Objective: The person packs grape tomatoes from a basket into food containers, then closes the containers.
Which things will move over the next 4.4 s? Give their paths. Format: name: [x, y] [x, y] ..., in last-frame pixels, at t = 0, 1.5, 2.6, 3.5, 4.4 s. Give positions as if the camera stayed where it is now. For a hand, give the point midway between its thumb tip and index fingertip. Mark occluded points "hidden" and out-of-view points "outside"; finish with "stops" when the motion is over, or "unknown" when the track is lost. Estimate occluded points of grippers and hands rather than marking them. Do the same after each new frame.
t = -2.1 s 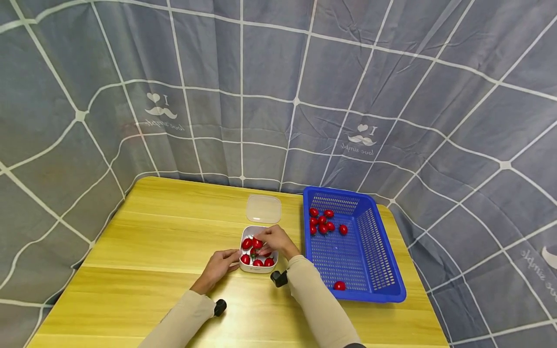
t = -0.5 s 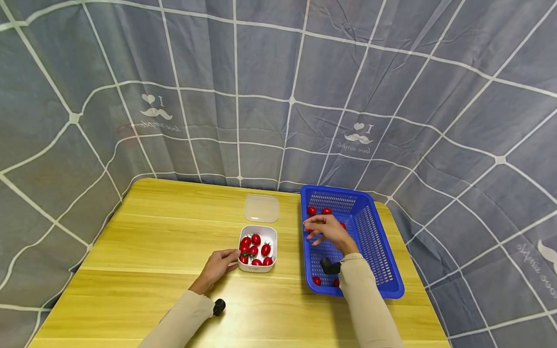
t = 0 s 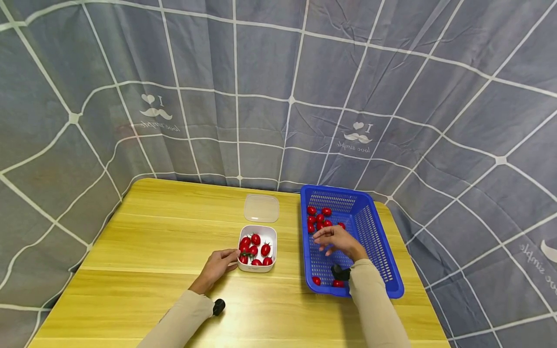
red grape tomato: [317, 280] [317, 279] [318, 273] [314, 246] [286, 239]
right hand: [312, 240] [313, 279] [314, 271] [311, 244] [284, 237]

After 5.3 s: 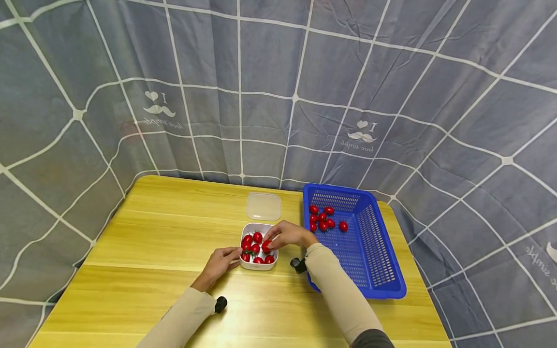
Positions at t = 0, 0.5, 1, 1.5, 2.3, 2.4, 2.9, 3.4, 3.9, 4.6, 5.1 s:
right hand: [263, 246] [262, 248] [279, 234] [304, 228] [322, 252] [324, 256] [330, 271] [331, 277] [331, 279] [335, 282] [329, 272]

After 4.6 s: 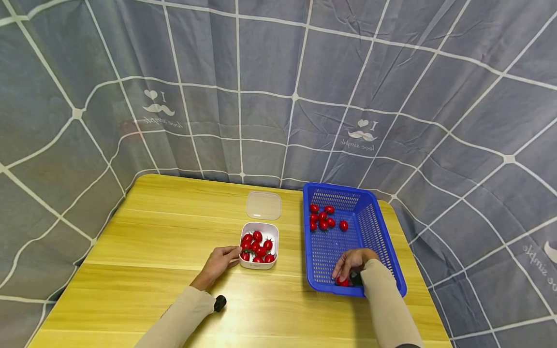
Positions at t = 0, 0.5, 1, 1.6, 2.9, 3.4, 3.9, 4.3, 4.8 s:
red grape tomato: [343, 281] [336, 274] [328, 250] [316, 232] [261, 242] [257, 250] [250, 257] stops
right hand: [334, 281] [329, 271] [321, 248] [309, 229] [256, 237] [248, 248] [251, 247] [265, 233] [289, 220]

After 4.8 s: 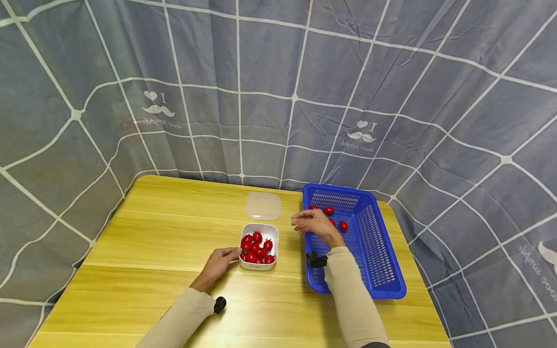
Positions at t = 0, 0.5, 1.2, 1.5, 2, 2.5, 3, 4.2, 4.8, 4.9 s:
red grape tomato: [313, 227] [313, 227] [313, 227] [313, 227] [313, 227] [313, 229] [313, 224] [298, 217] [275, 225] [271, 227]
right hand: [289, 220] [309, 215] [315, 223] [312, 226] [308, 230] [308, 233] [310, 225] [295, 218] [271, 227] [267, 229]

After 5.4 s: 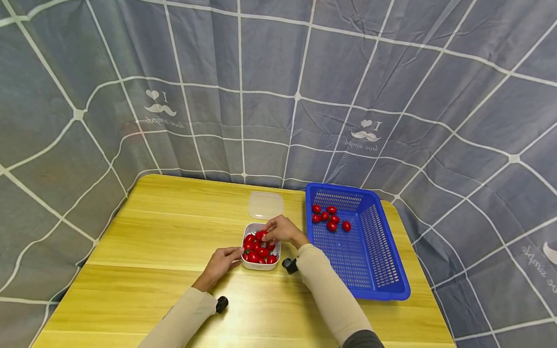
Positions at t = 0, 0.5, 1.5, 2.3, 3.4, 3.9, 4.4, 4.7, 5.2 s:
red grape tomato: [332, 226] [332, 226] [332, 226] [332, 226] [329, 227] [327, 225] [325, 220] [322, 220] [316, 221]
right hand: [260, 237] [260, 240] [290, 216] [323, 215] [326, 229] [324, 226] [322, 221] [319, 219] [314, 220]

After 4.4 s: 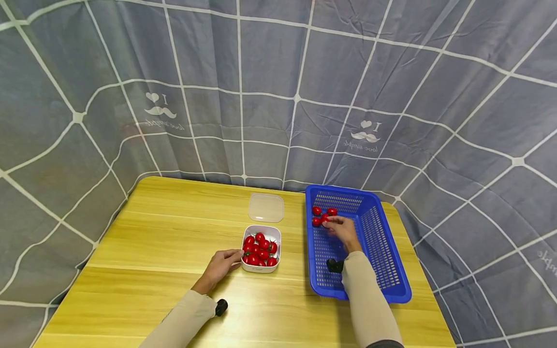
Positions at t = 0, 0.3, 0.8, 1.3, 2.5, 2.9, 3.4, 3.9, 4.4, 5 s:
red grape tomato: [326, 221] [322, 221] [317, 222] [306, 225] [270, 248] [267, 255] [269, 251] [273, 248] stops
right hand: [322, 222] [319, 221] [314, 222] [303, 226] [267, 251] [265, 258] [267, 254] [287, 233] [303, 223] [321, 221]

